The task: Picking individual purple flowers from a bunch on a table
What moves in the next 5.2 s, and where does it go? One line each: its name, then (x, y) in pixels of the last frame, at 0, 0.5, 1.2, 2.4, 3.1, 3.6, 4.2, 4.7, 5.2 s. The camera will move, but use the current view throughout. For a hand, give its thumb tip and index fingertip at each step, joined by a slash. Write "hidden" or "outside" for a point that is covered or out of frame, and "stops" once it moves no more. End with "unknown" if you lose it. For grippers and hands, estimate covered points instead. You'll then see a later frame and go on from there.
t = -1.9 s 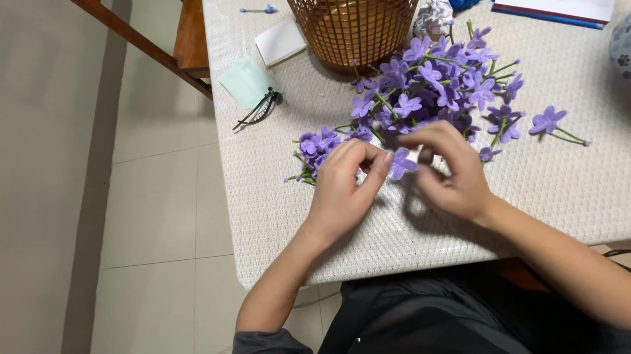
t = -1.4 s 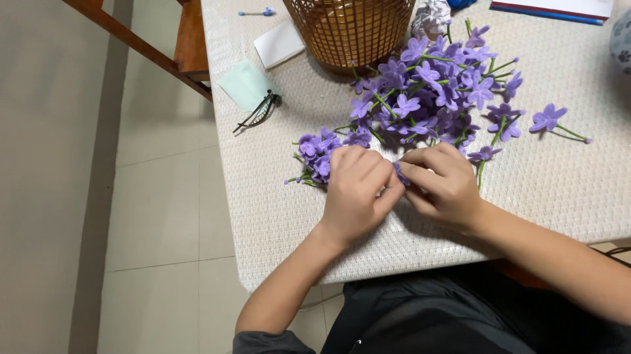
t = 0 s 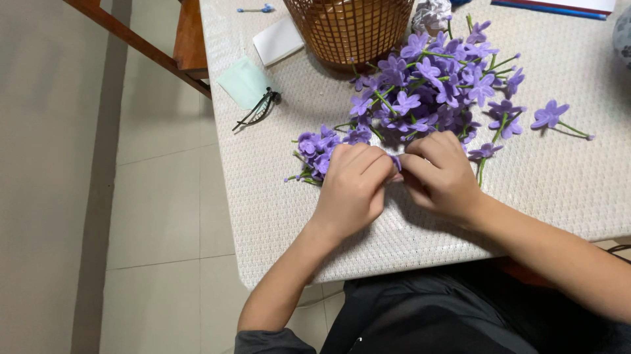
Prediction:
left hand: (389, 168)/(388, 177) (394, 166)/(394, 165) (387, 155)/(384, 153) (403, 170)/(400, 164) (387, 162)/(390, 168) (393, 175)/(390, 158) (398, 173)/(392, 174) (406, 172)/(400, 142) (395, 161)/(399, 154)
right hand: (401, 165)/(401, 164) (404, 159)/(402, 157) (406, 159)/(400, 159) (404, 160)/(405, 158) (398, 159)/(396, 156) (402, 161)/(403, 159) (404, 162)/(401, 168) (405, 152)/(403, 148) (407, 156)/(396, 144)

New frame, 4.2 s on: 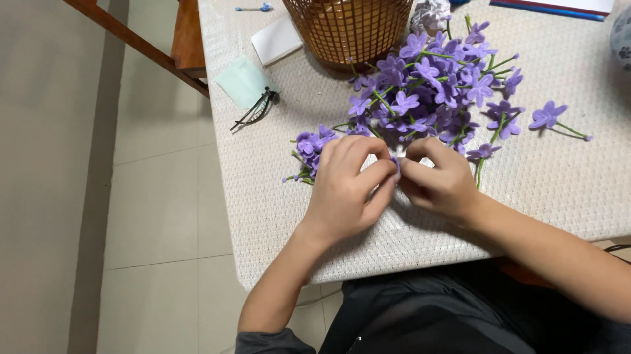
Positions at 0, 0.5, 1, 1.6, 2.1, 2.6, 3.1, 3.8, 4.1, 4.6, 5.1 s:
purple flower with green stem: (395, 166) (401, 158) (398, 162) (371, 152) (283, 127) (283, 131) (306, 125) stops
purple flower with green stem: (405, 103) (405, 103) (405, 103) (405, 103) (405, 103) (409, 114) (398, 154) (454, 145) (474, 137) (449, 143) (432, 147)
left hand: (396, 174)/(390, 175) (404, 173)/(399, 143) (394, 162)/(397, 155) (365, 154)/(375, 134) (279, 127)/(277, 122) (288, 120)/(286, 121) (352, 138)/(349, 135) (433, 149)/(432, 148) (446, 143)/(440, 151) (421, 145)/(417, 154) (409, 143)/(405, 147)
right hand: (402, 163)/(399, 169) (403, 153)/(401, 149) (405, 157)/(394, 145) (439, 130)/(422, 120) (407, 135)/(405, 136) (430, 118)/(434, 126) (413, 129)/(428, 101) (444, 157)/(445, 148) (460, 156)/(464, 135) (445, 145)/(437, 144) (428, 147)/(422, 142)

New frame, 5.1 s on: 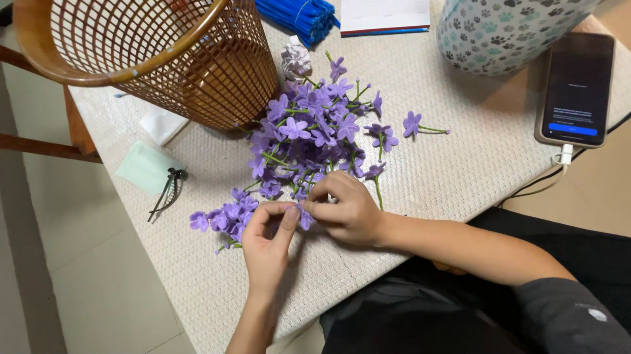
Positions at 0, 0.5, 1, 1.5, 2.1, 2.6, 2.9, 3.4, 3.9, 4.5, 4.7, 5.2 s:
purple flower with green stem: (305, 216) (302, 216) (297, 218) (298, 213) (298, 219) (291, 212) (302, 226) (306, 211) (315, 209) (278, 210) (281, 213) (294, 211)
left hand: (293, 209)/(293, 210) (288, 209)/(289, 223) (283, 212)/(283, 207) (283, 209)/(280, 217) (290, 215)/(286, 221) (299, 229)/(284, 211) (305, 230)/(304, 225) (313, 222)/(307, 224) (319, 223)/(314, 221) (285, 224)/(283, 221) (283, 222)/(286, 222) (290, 218)/(295, 221)
right hand: (307, 211)/(302, 207) (309, 211)/(307, 211) (308, 207)/(300, 210) (308, 203)/(297, 202) (304, 210)/(299, 210) (301, 206)/(304, 199) (316, 218)/(311, 162) (601, 165)/(591, 120) (423, 200)/(431, 183) (287, 212)/(279, 209) (289, 213)/(281, 209) (293, 207)/(287, 205)

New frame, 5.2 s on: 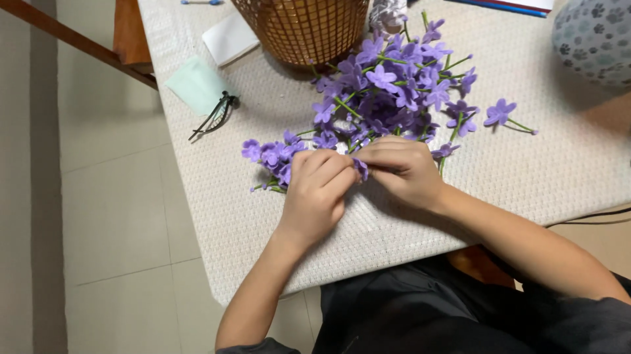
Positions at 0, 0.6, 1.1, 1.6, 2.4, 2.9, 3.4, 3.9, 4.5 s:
purple flower with green stem: (361, 168) (358, 163) (357, 167) (359, 158) (359, 174) (358, 180) (357, 164) (277, 151) (231, 136)
left hand: (356, 173)/(358, 178) (358, 171)/(359, 165) (351, 164)/(342, 172) (344, 158)/(350, 153) (354, 170)/(346, 171) (355, 176)/(359, 166) (369, 189)/(366, 142) (297, 144)/(288, 122) (234, 143)/(228, 109)
right hand: (357, 164)/(351, 160) (362, 164)/(355, 162) (359, 168)/(361, 171) (366, 164)/(365, 167) (356, 176)/(360, 174) (360, 177)/(360, 172) (362, 170)/(364, 166) (370, 148)/(365, 146) (379, 124)/(385, 125)

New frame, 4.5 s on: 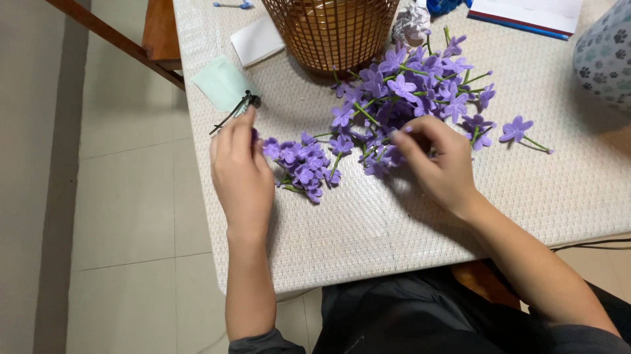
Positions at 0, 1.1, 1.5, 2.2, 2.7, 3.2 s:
purple flower with green stem: (253, 136) (294, 109) (321, 103) stops
purple flower with green stem: (383, 157) (379, 156) (381, 165) (375, 163) (378, 169) (375, 174)
left hand: (255, 143)/(252, 110) (375, 184)/(374, 156) (366, 169)/(362, 160) (362, 162)/(363, 166) (367, 163)/(367, 163) (368, 163)/(367, 175)
right hand: (395, 133)/(401, 134) (383, 165)/(382, 149) (381, 170)/(382, 159) (366, 181)/(372, 184) (371, 176)/(367, 160) (375, 177)/(376, 173)

